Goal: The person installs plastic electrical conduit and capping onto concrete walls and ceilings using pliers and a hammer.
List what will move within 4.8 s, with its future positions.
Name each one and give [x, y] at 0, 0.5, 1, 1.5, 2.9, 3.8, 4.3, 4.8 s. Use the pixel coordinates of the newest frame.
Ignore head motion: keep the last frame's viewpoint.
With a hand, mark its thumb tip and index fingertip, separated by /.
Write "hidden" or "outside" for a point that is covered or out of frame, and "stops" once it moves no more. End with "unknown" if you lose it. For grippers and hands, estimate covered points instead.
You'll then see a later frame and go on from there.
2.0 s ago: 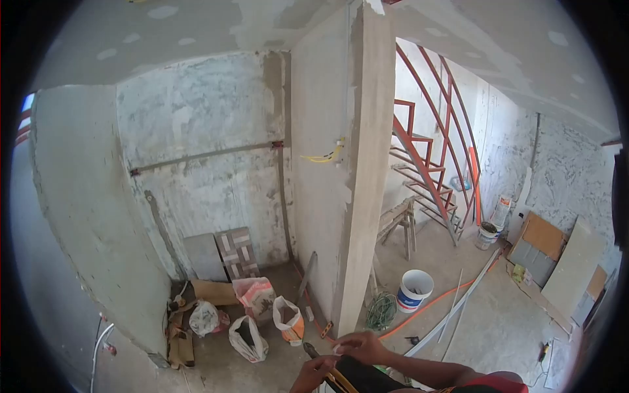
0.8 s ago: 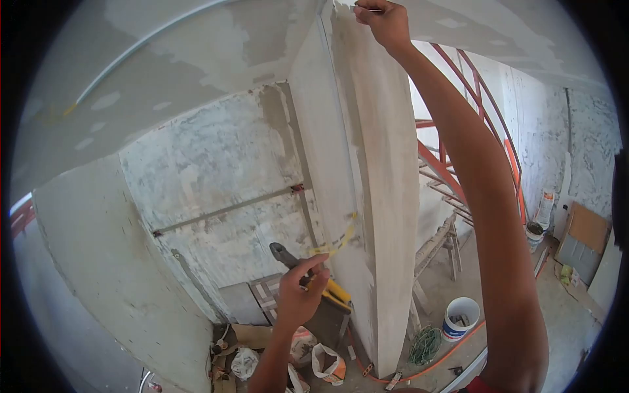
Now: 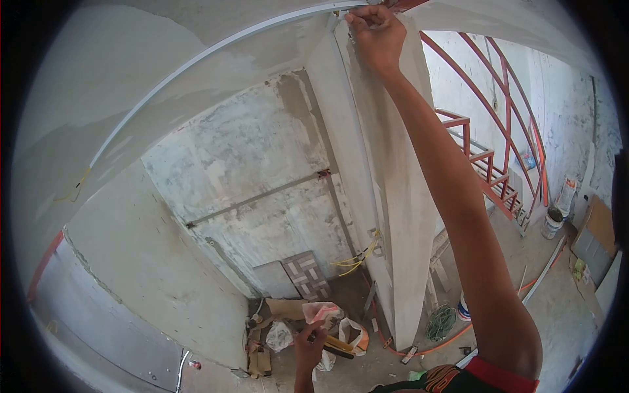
yellow and black pliers: [329, 343] [310, 347] [298, 216] [319, 93] [335, 63] stops
thin white plastic strip: hidden hidden hidden [277, 166] [293, 131] stops
left hand: [324, 333]/[323, 324] [315, 341]/[312, 331] [310, 211]/[305, 183] [329, 85]/[316, 53] [345, 54]/[333, 28] stops

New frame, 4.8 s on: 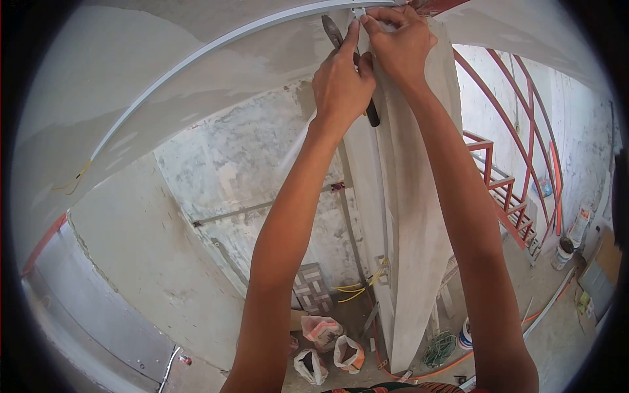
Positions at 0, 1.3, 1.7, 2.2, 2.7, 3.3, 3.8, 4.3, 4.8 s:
yellow and black pliers: [352, 68] [351, 69] [351, 70] [350, 67] [350, 67] [352, 69] [347, 137] [345, 331] [357, 353]
small white plastic cap piece: [359, 13] [359, 9] [360, 10] [358, 11] [358, 9] [360, 9] [363, 193] [351, 313] [365, 341]
left hand: [365, 60]/[354, 29] [363, 62]/[350, 29] [364, 61]/[349, 28] [364, 58]/[348, 22] [366, 56]/[350, 18] [368, 58]/[353, 19] [370, 110]/[365, 92] [349, 315]/[352, 315] [361, 343]/[365, 340]
right hand: [373, 21]/[379, 16] [374, 20]/[375, 16] [373, 16]/[375, 13] [371, 20]/[372, 16] [367, 20]/[372, 16] [361, 16]/[374, 15] [389, 58]/[391, 52] [352, 321]/[356, 312] [365, 373]/[366, 361]

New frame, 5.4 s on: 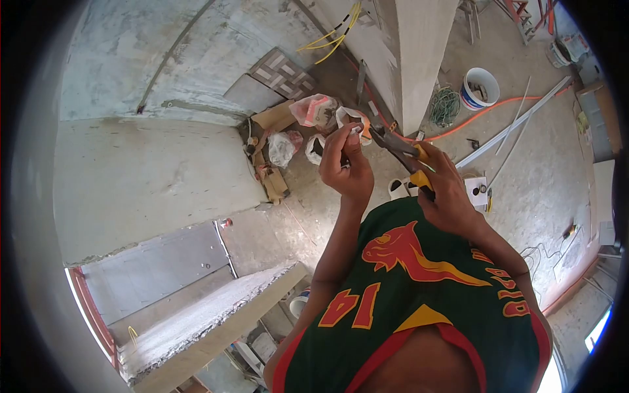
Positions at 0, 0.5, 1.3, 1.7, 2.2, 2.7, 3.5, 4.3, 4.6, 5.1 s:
yellow and black pliers: [406, 156] [406, 164] [415, 174] [416, 179] [414, 181] [419, 173] [421, 180] [419, 144] [395, 152] [404, 155]
small white plastic cap piece: [357, 129] [368, 138] [380, 153] [383, 155] [380, 157] [382, 168] [386, 186] [380, 172] [386, 153] [374, 113]
thin white plastic strip: hidden hidden [378, 205] [373, 206] [367, 208] [361, 211] [359, 220] [362, 214] [385, 196] hidden
left hand: [353, 134]/[351, 124] [363, 144]/[360, 133] [376, 155]/[377, 153] [378, 159]/[378, 160] [378, 160]/[377, 160] [376, 166]/[379, 167] [382, 186]/[381, 185] [376, 172]/[378, 169] [383, 164]/[388, 154] [385, 114]/[388, 115]
right hand: [425, 191]/[410, 158] [424, 202]/[411, 169] [426, 201]/[413, 185] [427, 209]/[412, 191] [419, 207]/[417, 200] [427, 194]/[414, 176] [438, 198]/[418, 180] [426, 169]/[427, 163] [403, 180]/[406, 165] [403, 138]/[381, 124]

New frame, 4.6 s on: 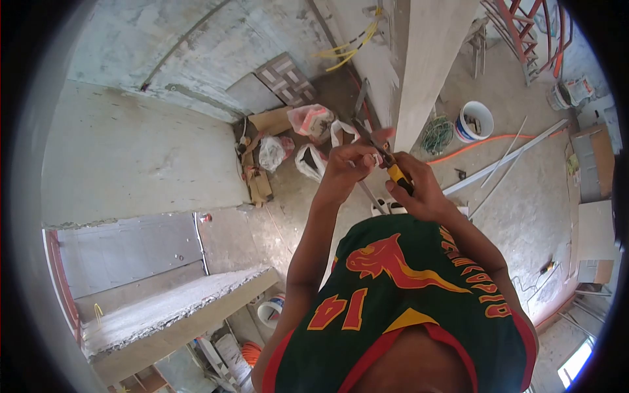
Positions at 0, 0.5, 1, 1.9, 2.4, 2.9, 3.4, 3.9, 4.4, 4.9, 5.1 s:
yellow and black pliers: [385, 159] [394, 160] [374, 136] [308, 215] [307, 215] [310, 213] [314, 212] [334, 195] [358, 195] [376, 181] [428, 172]
small white plastic cap piece: [377, 158] [374, 116] [352, 80] hidden hidden hidden hidden [327, 77] [359, 167] [377, 158] [386, 148]
thin white plastic strip: [371, 197] hidden hidden hidden hidden hidden hidden hidden hidden [371, 207] [388, 200]
left hand: [373, 168]/[379, 160] [382, 121]/[385, 122] [347, 87]/[343, 103] [284, 192]/[291, 194] [284, 194]/[290, 194] [288, 194]/[294, 191] [292, 192]/[298, 188] [304, 169]/[318, 158] [348, 167]/[357, 168] [369, 162]/[371, 161] [381, 150]/[383, 145]
right hand: [389, 186]/[394, 173] [397, 138]/[380, 121] [378, 96]/[348, 72] unknown

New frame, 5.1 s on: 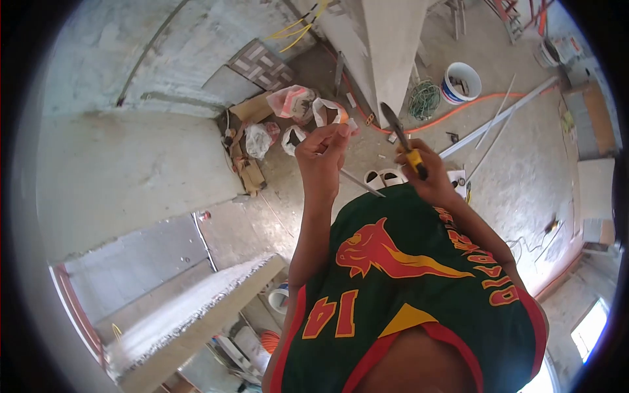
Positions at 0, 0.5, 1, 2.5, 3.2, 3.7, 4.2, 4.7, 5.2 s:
yellow and black pliers: [406, 143] [450, 154] [460, 166] [460, 149] [457, 149] [456, 155] [457, 159] [464, 121] [395, 94]
small white plastic cap piece: [351, 125] [431, 142] [441, 155] [428, 126] [438, 135] [435, 146] [430, 154] [419, 122] [357, 93]
thin white plastic strip: [361, 182] [404, 178] [397, 182] hidden hidden hidden hidden [395, 170] [398, 178]
left hand: [344, 128]/[347, 122] [424, 140]/[423, 131] [434, 157]/[432, 148] [424, 129]/[419, 118] [435, 134]/[430, 127] [433, 146]/[427, 138] [426, 155]/[420, 147] [412, 118]/[414, 119] [362, 100]/[359, 90]
right hand: [405, 171]/[398, 159] [465, 180]/[452, 154] [475, 189]/[466, 169] [473, 177]/[464, 155] [476, 176]/[463, 150] [480, 178]/[468, 156] [482, 175]/[468, 152] [458, 147]/[452, 135] [401, 136]/[418, 112]

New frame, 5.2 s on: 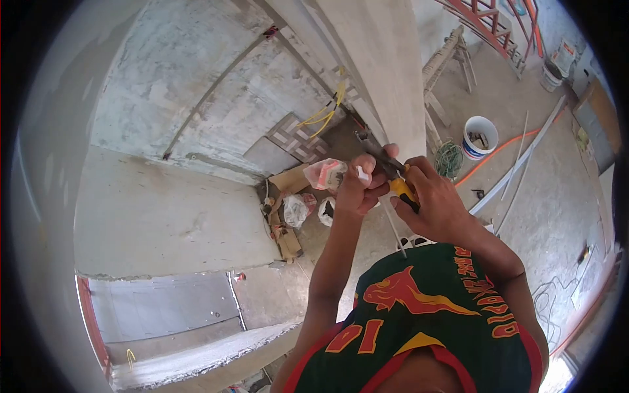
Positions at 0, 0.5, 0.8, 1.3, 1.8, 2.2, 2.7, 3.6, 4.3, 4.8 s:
yellow and black pliers: [389, 171] [399, 206] [372, 197] [336, 235] [326, 238] stops
small white plastic cap piece: [362, 174] [369, 189] [342, 17] hidden hidden hidden hidden hidden hidden hidden
thin white plastic strip: [394, 232] [385, 237] [370, 254] hidden hidden hidden [337, 274] stops
left hand: [366, 178]/[363, 172] [385, 196]/[387, 176] [339, 185]/[359, 177] [316, 222]/[332, 224] [304, 229]/[321, 232] [307, 229]/[320, 232] stops
right hand: [397, 201]/[409, 181] [379, 187]/[367, 188] [353, 4]/[338, 5] unknown

